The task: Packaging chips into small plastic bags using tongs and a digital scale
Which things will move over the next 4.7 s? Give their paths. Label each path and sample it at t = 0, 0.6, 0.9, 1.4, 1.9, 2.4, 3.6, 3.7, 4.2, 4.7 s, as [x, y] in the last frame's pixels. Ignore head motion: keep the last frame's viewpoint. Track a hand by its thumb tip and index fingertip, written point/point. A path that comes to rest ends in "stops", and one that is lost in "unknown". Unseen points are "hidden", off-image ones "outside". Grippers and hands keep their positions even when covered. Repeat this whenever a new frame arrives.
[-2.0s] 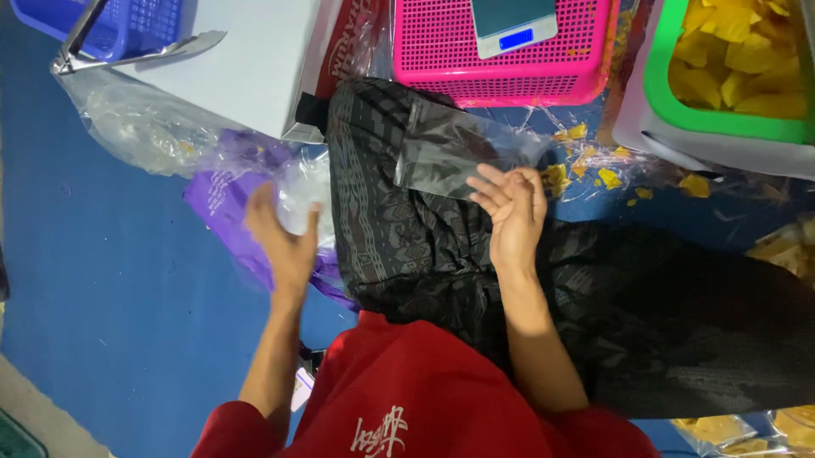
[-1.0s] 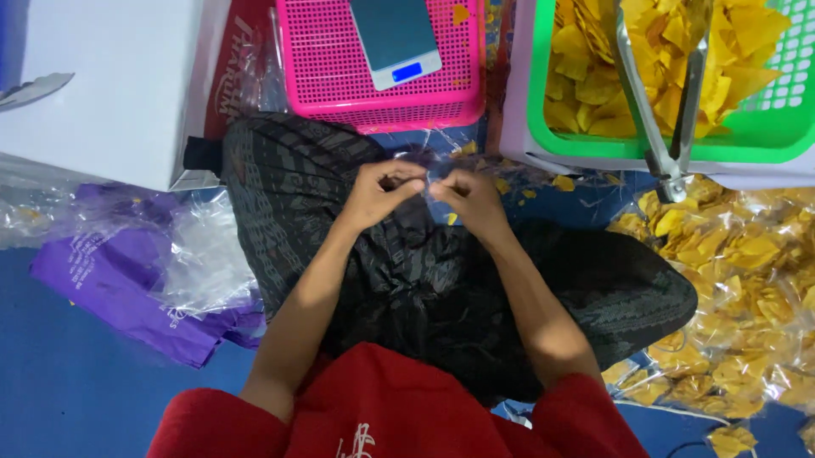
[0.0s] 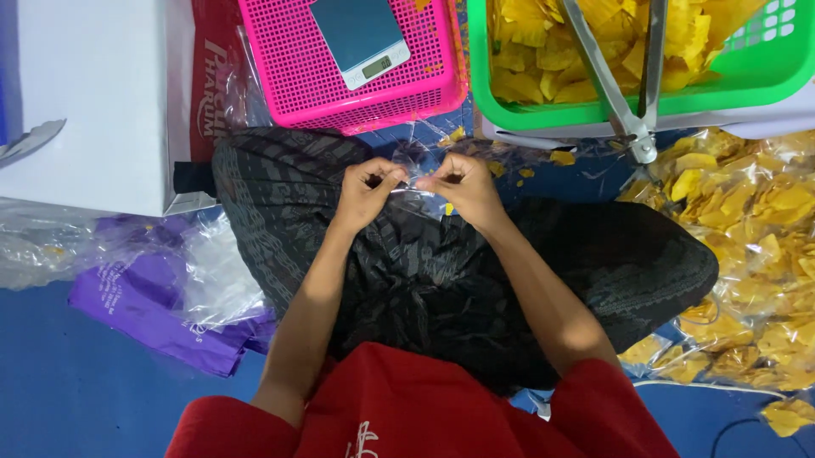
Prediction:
small clear plastic bag: [414, 184] [407, 171] [409, 174] [415, 173] [423, 172] [415, 173] [449, 169] [449, 169] [455, 161] [434, 157]
left hand: [403, 169]/[408, 173] [392, 175]/[390, 177] [404, 171]/[400, 174] [406, 170]/[397, 177] [411, 179]/[403, 183] [406, 177]/[397, 181] [448, 181]/[440, 173] [453, 181]/[440, 171] [468, 194]/[464, 173] [437, 167]/[418, 146]
right hand: [417, 183]/[434, 183] [417, 179]/[448, 182] [408, 186]/[432, 187] [409, 186]/[420, 165] [423, 186]/[423, 169] [423, 187]/[428, 191] [433, 187]/[444, 185] [445, 180]/[448, 186] [436, 182]/[436, 172] [416, 187]/[412, 164]

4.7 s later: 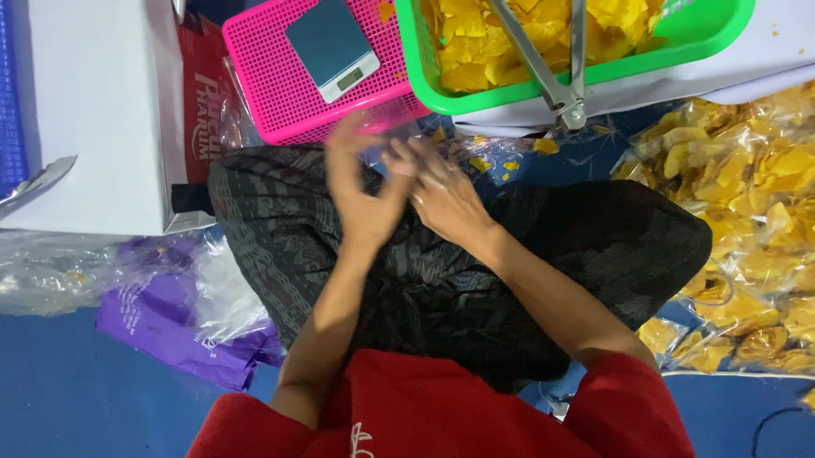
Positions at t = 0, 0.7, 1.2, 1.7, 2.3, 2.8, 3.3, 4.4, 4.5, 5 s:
small clear plastic bag: [407, 153] [382, 164] [387, 175] [392, 172] [398, 176] [405, 180] [410, 186] [393, 178] stops
left hand: [406, 161]/[386, 142] [335, 147]/[329, 137] [354, 152]/[345, 158] [347, 150]/[362, 158] [374, 150]/[385, 156] [412, 169]/[415, 163] [421, 174]/[422, 162] [373, 162]/[359, 135] [376, 158]/[364, 138] [352, 152]/[371, 153]
right hand: [397, 184]/[392, 164] [394, 199]/[385, 148] [382, 207]/[367, 169] [392, 196]/[392, 172] [383, 235]/[369, 167] [384, 255]/[376, 175] [372, 246]/[378, 165] [376, 245]/[360, 182] [377, 233]/[361, 174] [385, 266]/[364, 214]

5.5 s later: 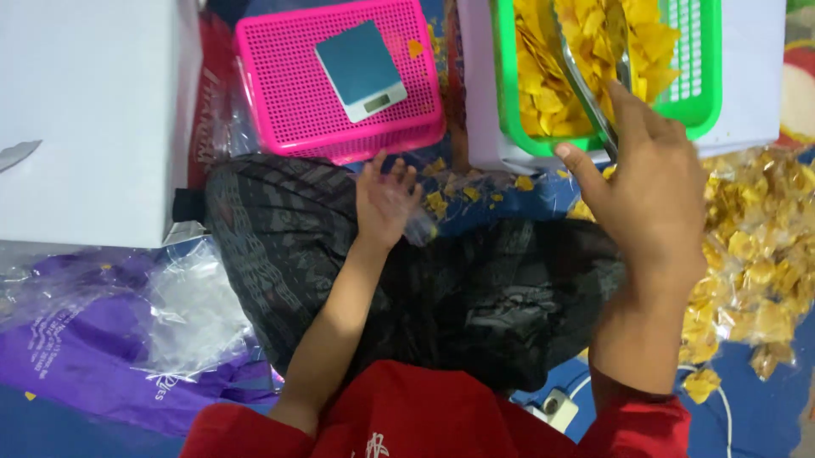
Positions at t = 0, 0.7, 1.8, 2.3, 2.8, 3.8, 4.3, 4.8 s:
small clear plastic bag: [401, 207] [359, 122] [412, 36] outside outside outside outside [400, 135]
metal tongs: [599, 83] [625, 37] [593, 73] outside outside outside outside [610, 50]
left hand: [370, 167]/[383, 154] [332, 72]/[355, 68] outside/[381, 21] outside outside outside outside [324, 109]/[376, 105]
right hand: [562, 148]/[613, 83] [615, 95]/[677, 10] [630, 116]/[654, 95] outside outside outside outside [630, 97]/[649, 44]

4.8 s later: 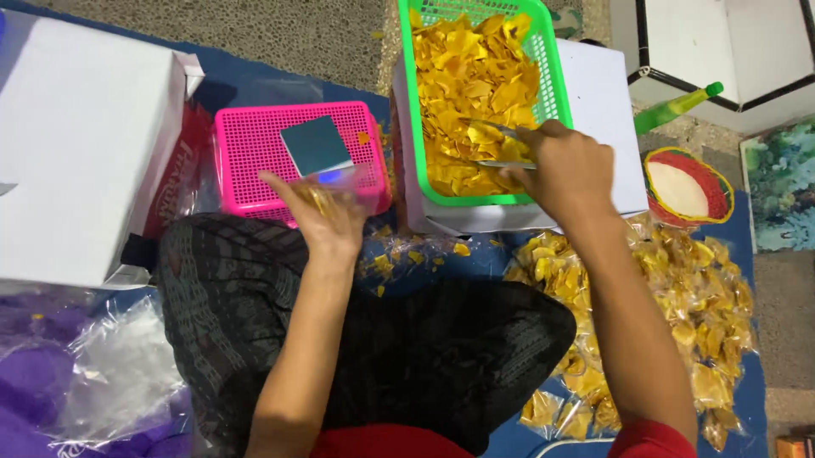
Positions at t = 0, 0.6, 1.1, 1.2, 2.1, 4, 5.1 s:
small clear plastic bag: [334, 197] [373, 220] [375, 194] [380, 182] [502, 78] [199, 184] [197, 218]
metal tongs: [503, 146] [519, 124] [513, 128] [526, 133] [696, 20] [587, 190] [432, 302]
left hand: [267, 172]/[316, 175] [327, 180]/[342, 187] [354, 178]/[357, 173] [357, 181]/[346, 158] [478, 98]/[456, 95] [168, 199]/[209, 157] [178, 237]/[197, 216]
right hand: [511, 175]/[518, 139] [534, 144]/[540, 123] [550, 159]/[547, 138] [564, 166]/[559, 146] [758, 70]/[748, 42] [590, 225]/[616, 178] [447, 356]/[469, 303]

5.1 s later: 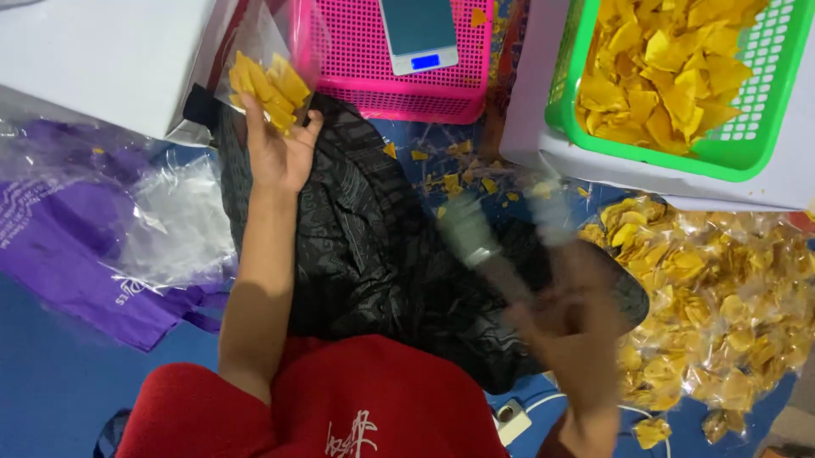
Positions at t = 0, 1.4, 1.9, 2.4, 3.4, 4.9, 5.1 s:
small clear plastic bag: [270, 76] [311, 97] [373, 145] [401, 136] [401, 121] [415, 32] [409, 32]
metal tongs: [516, 248] [449, 175] [479, 208] [656, 238] [695, 63] [789, 60] [795, 65]
left hand: [247, 96]/[269, 74] [284, 106]/[299, 80] [354, 155]/[360, 105] [377, 154]/[412, 122] [375, 111]/[399, 107] [389, 27]/[409, 7] [387, 28]/[408, 9]
right hand: [517, 310]/[558, 261] [459, 210]/[464, 188] [495, 248]/[495, 211] [652, 302]/[709, 239] [704, 106]/[717, 66] [798, 104]/outside [805, 115]/outside

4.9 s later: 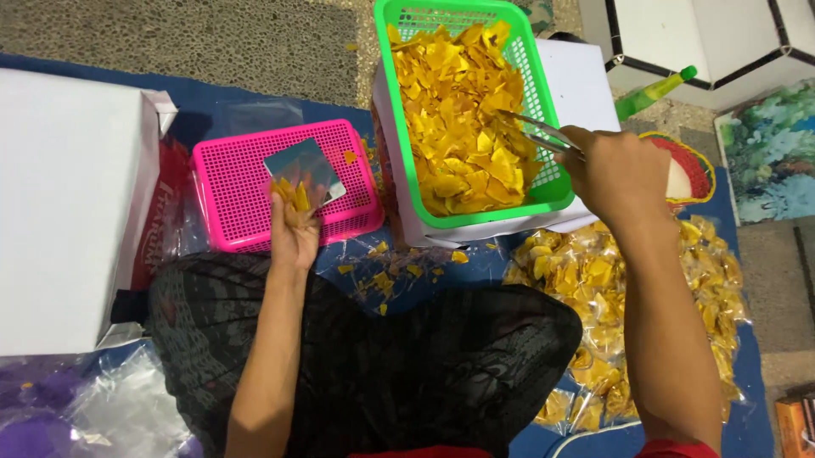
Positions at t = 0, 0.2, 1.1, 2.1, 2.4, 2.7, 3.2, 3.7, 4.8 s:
small clear plastic bag: [299, 188] [296, 189] [294, 190] [287, 190] [312, 151] [431, 95] [479, 98] [476, 105] [435, 107]
metal tongs: [541, 134] [546, 136] [538, 85] [543, 77] [563, 73] [649, 22] [659, 54] [663, 93] [568, 139]
left hand: [276, 193]/[290, 172] [275, 194]/[290, 173] [274, 197]/[276, 183] [255, 196]/[272, 174] [276, 166]/[278, 128] [395, 104]/[378, 96] [449, 115]/[419, 101] [430, 125]/[435, 105] [369, 128]/[412, 106]
right hand: [561, 156]/[566, 136] [568, 162]/[574, 132] [522, 80]/[562, 51] [564, 104]/[571, 83] [595, 112]/[599, 91] [682, 91]/[688, 61] [695, 119]/[704, 80] [700, 137]/[709, 100] [593, 168]/[592, 133]

